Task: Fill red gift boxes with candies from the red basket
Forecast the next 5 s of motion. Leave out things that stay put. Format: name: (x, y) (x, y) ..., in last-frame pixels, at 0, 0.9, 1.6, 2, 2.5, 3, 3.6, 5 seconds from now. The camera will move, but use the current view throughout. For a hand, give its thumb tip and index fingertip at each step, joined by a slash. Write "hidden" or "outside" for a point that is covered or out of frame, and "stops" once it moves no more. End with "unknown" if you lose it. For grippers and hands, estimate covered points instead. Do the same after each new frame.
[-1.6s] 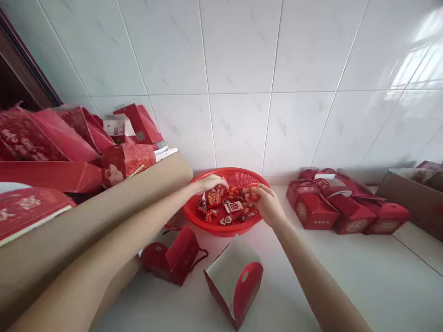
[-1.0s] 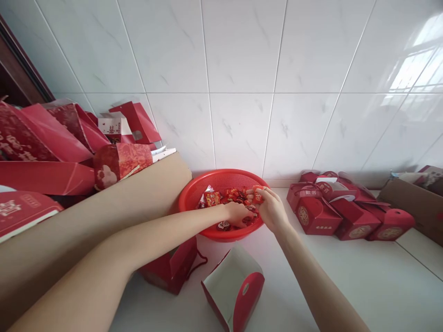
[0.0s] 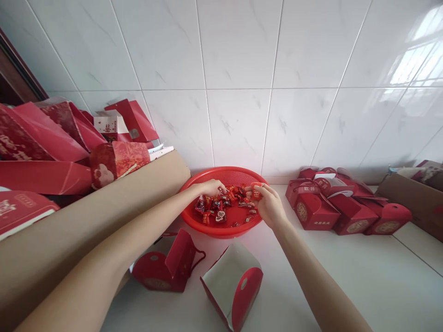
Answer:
left hand: (220, 197)/(225, 194) (240, 187)/(234, 191) (222, 204)/(222, 206) (204, 202)/(202, 199) (207, 216)/(208, 211) (218, 205)/(219, 202) (235, 200)/(242, 199) (224, 209)/(219, 205)

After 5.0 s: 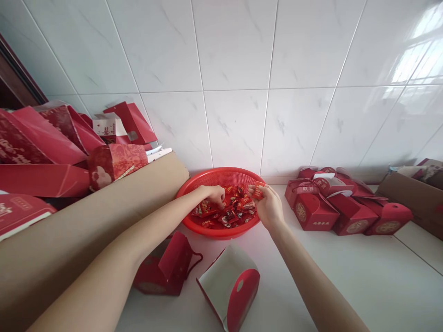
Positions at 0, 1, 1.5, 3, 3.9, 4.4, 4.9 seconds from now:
left hand: (222, 210)/(218, 206) (230, 204)/(227, 205) (223, 207)/(220, 206) (238, 206)/(239, 203) (207, 207)/(201, 200) (205, 201)/(211, 200) (206, 194)/(209, 193)

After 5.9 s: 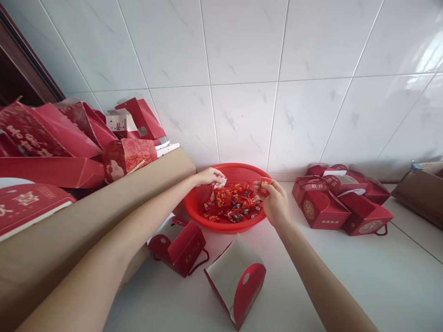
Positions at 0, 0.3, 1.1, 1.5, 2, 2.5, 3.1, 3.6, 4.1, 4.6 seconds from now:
handful of red wrapped candies: (262, 189) (262, 188) (261, 189) (262, 189) (262, 188) (258, 191) (257, 195) (251, 197) (251, 196) (255, 193)
left hand: (224, 183)/(224, 182) (220, 182)/(225, 176) (217, 217)/(216, 208) (221, 207)/(211, 199) (233, 207)/(218, 201) (243, 209)/(229, 203) (232, 182)/(243, 181) (239, 186)/(249, 179) (246, 192)/(247, 178) (247, 197)/(251, 186)
right hand: (262, 183)/(264, 183) (262, 183)/(263, 183) (262, 183)/(264, 184) (262, 184)/(263, 183) (262, 182)/(263, 183) (258, 181)/(257, 184) (257, 181)/(258, 185) (242, 189)/(246, 191) (248, 182)/(247, 188) (253, 182)/(253, 185)

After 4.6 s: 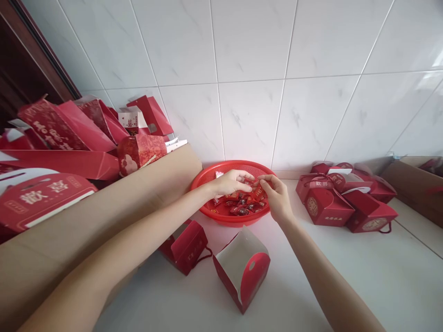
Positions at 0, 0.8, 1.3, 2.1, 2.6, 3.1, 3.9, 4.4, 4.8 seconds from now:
dark wrapped candy: hidden hidden hidden hidden hidden hidden (240, 193) (250, 180) (255, 178)
left hand: (252, 192)/(256, 181) (264, 194)/(270, 168) (238, 221)/(242, 211) (229, 191)/(237, 195) (234, 198)/(241, 197) unknown
right hand: (259, 177)/(258, 180) (257, 177)/(259, 176) (260, 177)/(266, 179) (259, 177)/(264, 180) (260, 176)/(264, 178) (262, 175)/(266, 179) (263, 175)/(267, 179) (258, 176)/(258, 179) (259, 175)/(264, 181)

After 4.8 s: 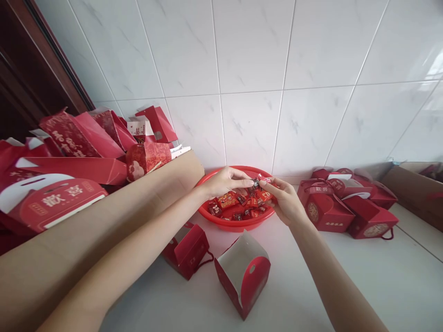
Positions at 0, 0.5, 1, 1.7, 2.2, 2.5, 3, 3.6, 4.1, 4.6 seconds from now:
red gift box with gold emblem: (243, 274) (243, 274) (250, 279) (248, 274) (246, 276) (247, 276) (248, 274) (255, 281) (256, 281) (251, 276)
handful of red wrapped candies: (264, 193) (272, 201) (251, 247) (242, 228) (246, 233) (243, 247) (237, 278) stops
dark wrapped candy: (255, 184) (256, 200) (240, 257) hidden hidden hidden hidden hidden hidden hidden
left hand: (256, 184)/(255, 186) (239, 223)/(233, 232) (225, 275)/(240, 251) (223, 265)/(234, 243) (222, 264)/(232, 243) (223, 267)/(242, 238) (224, 273)/(247, 231) (230, 293)/(239, 277) (227, 291)/(234, 280) (225, 287)/(238, 268)
right hand: (259, 180)/(264, 186) (262, 196)/(263, 197) (246, 252)/(241, 253) (236, 233)/(238, 236) (242, 247)/(230, 236) (249, 253)/(232, 242) outside/(241, 281) (255, 199)/(253, 198) (251, 224)/(254, 215) (233, 196)/(238, 196)

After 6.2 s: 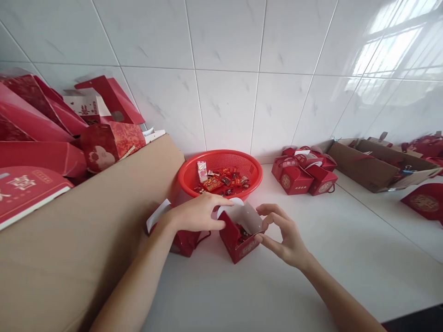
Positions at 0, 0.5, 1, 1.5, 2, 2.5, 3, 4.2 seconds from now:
red gift box with gold emblem: (241, 231) (243, 236) (246, 236) (253, 227) (255, 224) (260, 223) (279, 224) (342, 180)
left hand: (222, 223)/(236, 203) (236, 229)/(243, 210) (252, 232)/(241, 229) (256, 228)/(254, 212) (254, 225)/(257, 216) (256, 223)/(258, 208) (243, 213)/(247, 196) (225, 205)/(229, 187)
right hand: (255, 234)/(263, 235) (256, 223)/(255, 219) (256, 219)/(254, 222) (249, 239)/(251, 215) (246, 235)/(251, 213) (256, 226)/(257, 210) (279, 225)/(280, 210) (338, 166)/(343, 164)

